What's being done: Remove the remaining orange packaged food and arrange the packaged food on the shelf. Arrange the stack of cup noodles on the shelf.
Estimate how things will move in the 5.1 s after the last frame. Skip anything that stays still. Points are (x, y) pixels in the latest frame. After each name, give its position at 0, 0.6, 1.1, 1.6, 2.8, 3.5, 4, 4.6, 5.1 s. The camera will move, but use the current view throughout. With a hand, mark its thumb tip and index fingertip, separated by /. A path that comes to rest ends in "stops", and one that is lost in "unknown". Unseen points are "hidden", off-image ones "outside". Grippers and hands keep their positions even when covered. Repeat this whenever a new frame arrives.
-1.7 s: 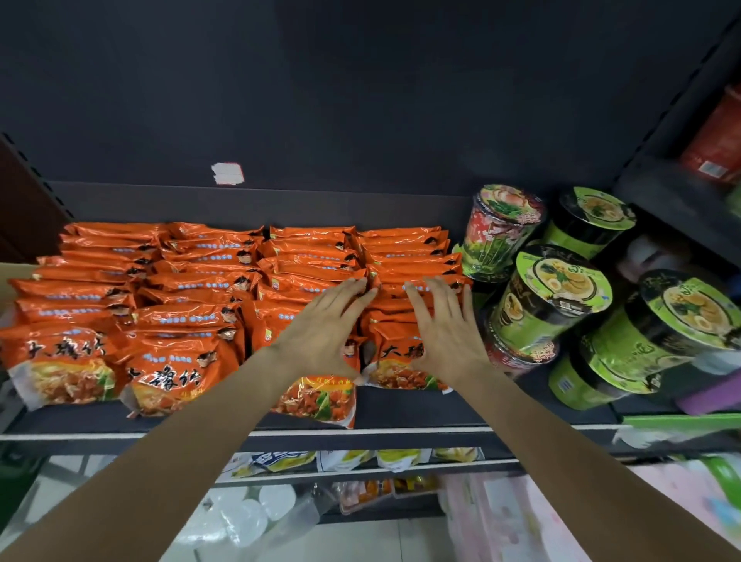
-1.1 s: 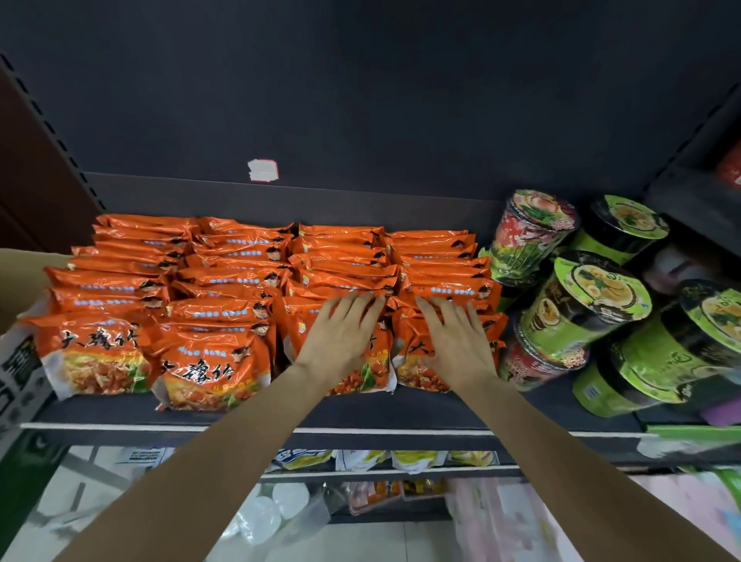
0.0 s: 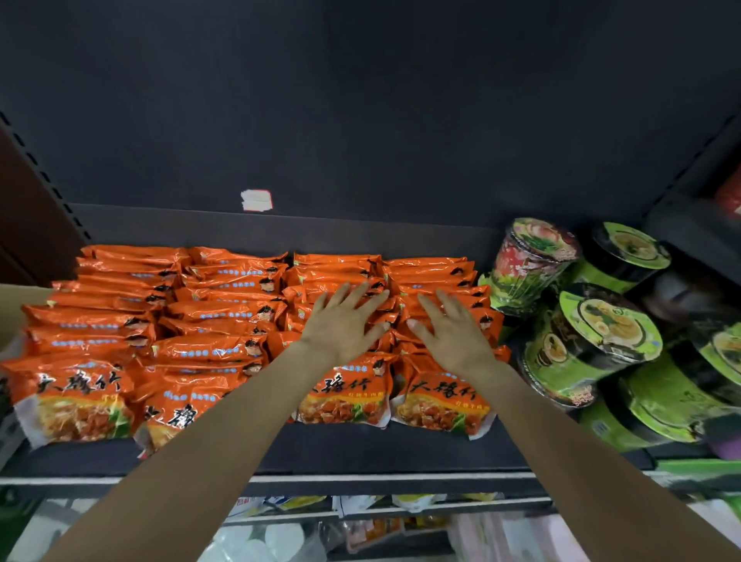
pink noodle cup: (530, 263) (530, 263) (530, 263) (530, 263) (544, 259) stops
left hand: (388, 320)/(386, 286) (349, 382)/(368, 326) (355, 373)/(368, 321) (418, 305)/(426, 277) (536, 240)/(522, 220) (544, 251)/(524, 221) (542, 247)/(521, 220) (535, 237)/(518, 217) (531, 243)/(518, 220)
right hand: (410, 318)/(422, 290) (393, 386)/(397, 320) (404, 380)/(401, 318) (475, 308)/(472, 274) (549, 264)/(548, 242) (565, 268)/(543, 240) (555, 262)/(548, 250) (555, 258)/(548, 243) (549, 270)/(548, 228)

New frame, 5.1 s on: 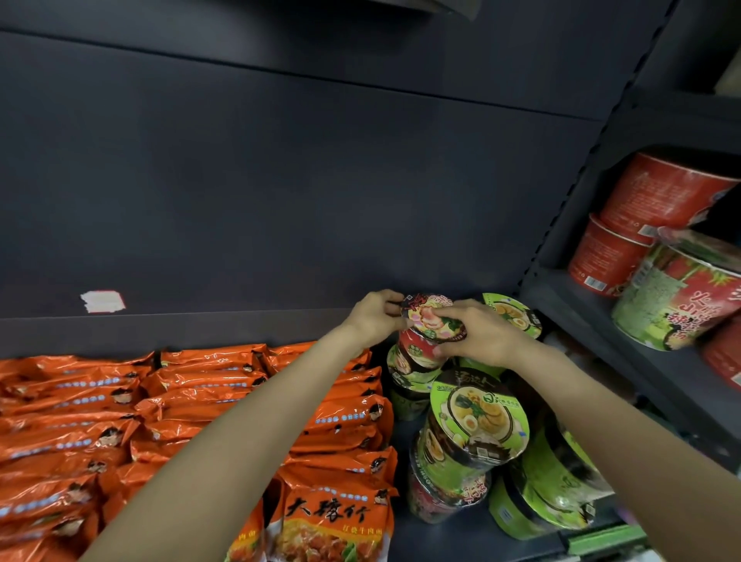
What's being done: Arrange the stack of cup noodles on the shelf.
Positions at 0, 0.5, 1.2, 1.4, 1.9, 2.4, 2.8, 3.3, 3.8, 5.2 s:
pink noodle cup: (427, 331) (427, 333) (430, 330) (432, 330) (431, 330) (431, 333) (430, 338) (439, 342) stops
green noodle cup: (507, 321) (507, 321) (507, 321) (507, 321) (507, 321) (507, 321) (507, 321) (491, 338) (477, 340) (479, 334)
left hand: (411, 324)/(401, 298) (412, 317)/(402, 301) (417, 320)/(401, 302) (417, 316)/(397, 299) (421, 315)/(403, 308) (421, 314)/(406, 306) (428, 324)/(406, 318) (460, 322)/(460, 295) (459, 340)/(450, 315) (462, 340)/(454, 313)
right hand: (430, 351)/(428, 306) (433, 345)/(431, 307) (455, 344)/(429, 314) (445, 346)/(429, 313) (442, 343)/(427, 313) (458, 344)/(432, 314) (469, 343)/(432, 318) (501, 331)/(493, 298) (488, 334)/(485, 304) (505, 337)/(508, 317)

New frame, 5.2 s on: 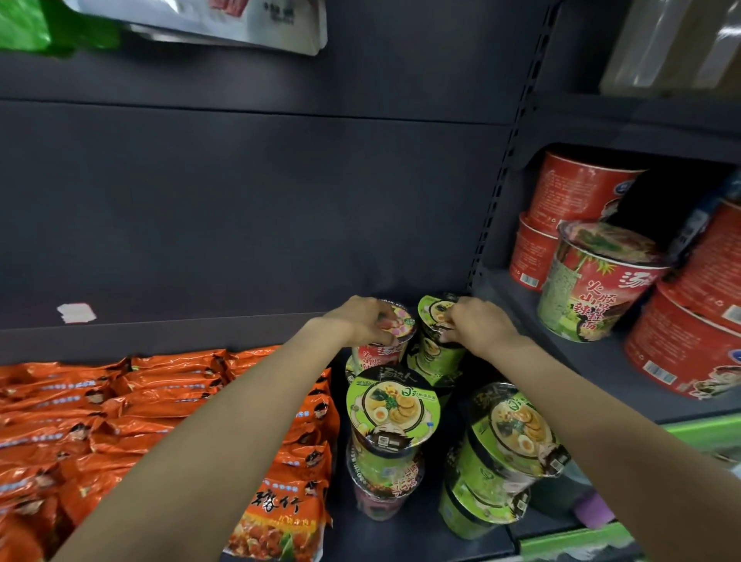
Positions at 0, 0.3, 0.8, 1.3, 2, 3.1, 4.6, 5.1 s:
right hand: (442, 335)/(450, 316) (437, 333)/(453, 321) (441, 334)/(441, 315) (446, 340)/(445, 324) (431, 338)/(448, 328) (451, 338)/(449, 323) (445, 339)/(432, 311) (436, 335)/(437, 310)

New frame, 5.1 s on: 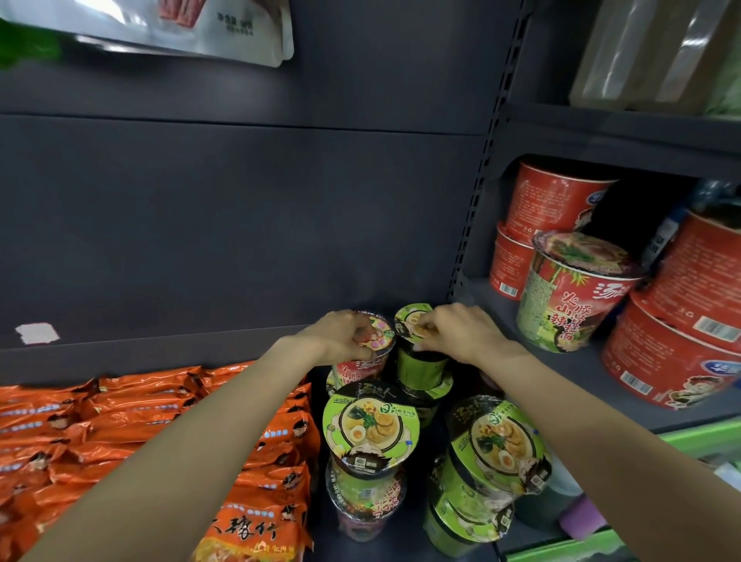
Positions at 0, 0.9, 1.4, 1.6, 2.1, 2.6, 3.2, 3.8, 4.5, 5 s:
green noodle cup: (369, 439) (369, 439) (369, 439) (369, 439) (368, 444) (368, 435) (369, 439) (375, 424) (372, 427) (371, 445)
left hand: (373, 351)/(373, 329) (375, 352)/(375, 329) (364, 354)/(374, 341) (337, 397)/(357, 377) (350, 483)/(346, 428) (350, 462)/(319, 411) (351, 500)/(315, 425) (364, 504)/(340, 443) (361, 499)/(316, 423) (350, 479)/(346, 423)
right hand: (417, 347)/(418, 321) (448, 345)/(433, 351) (407, 364)/(403, 342) (397, 404)/(387, 379) (380, 488)/(378, 431) (392, 471)/(422, 410) (376, 514)/(391, 465) (380, 515)/(395, 481) (380, 515)/(395, 489) (373, 520)/(396, 502)

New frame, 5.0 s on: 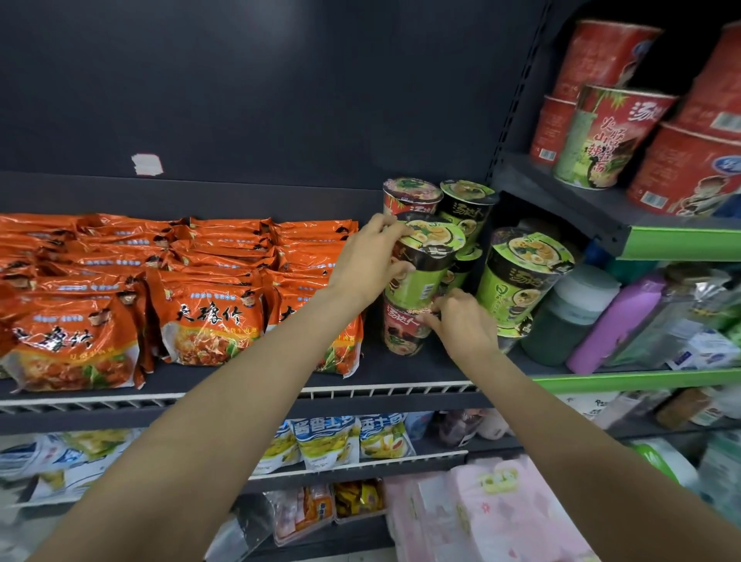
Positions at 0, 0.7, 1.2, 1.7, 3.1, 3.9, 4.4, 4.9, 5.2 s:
green noodle cup: (521, 276) (521, 276) (521, 276) (521, 276) (508, 254) (508, 254) (501, 255) stops
green noodle cup: (509, 334) (509, 334) (509, 334) (509, 334) (475, 322) stops
left hand: (410, 263)/(408, 225) (429, 253)/(417, 230) (416, 253)/(426, 228) (443, 256)/(445, 223) (502, 238)/(499, 227) (500, 242)/(515, 230) (497, 234)/(509, 224) (481, 224)/(475, 214) (393, 274)/(390, 271)
right hand: (421, 313)/(438, 309) (430, 312)/(441, 319) (424, 308)/(437, 306) (451, 308)/(458, 302) (491, 308)/(512, 304) (495, 314)/(513, 301) (492, 287)/(522, 268) (503, 283)/(501, 274) (438, 315)/(428, 304)

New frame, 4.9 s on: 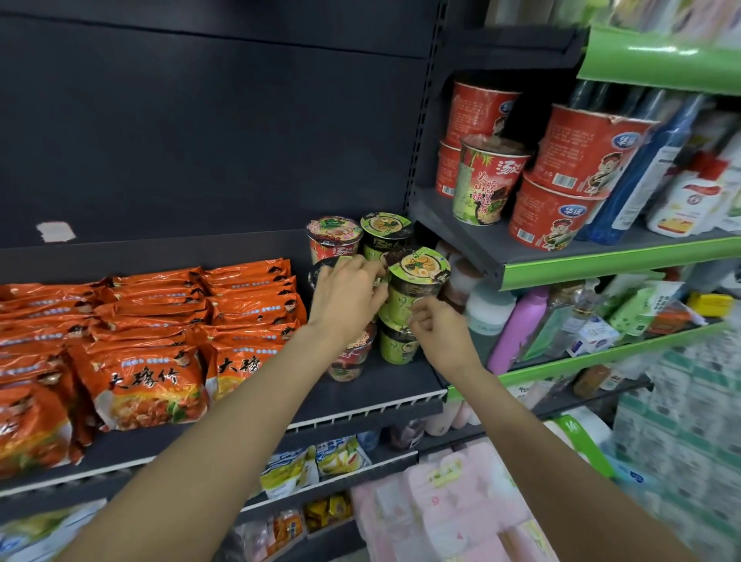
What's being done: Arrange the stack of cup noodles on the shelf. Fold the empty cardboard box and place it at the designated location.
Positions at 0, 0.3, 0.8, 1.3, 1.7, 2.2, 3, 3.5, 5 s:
left hand: (384, 276)/(381, 264) (305, 341)/(304, 334) outside outside outside outside unknown
right hand: (412, 319)/(411, 310) (350, 367)/(344, 356) outside outside outside outside unknown

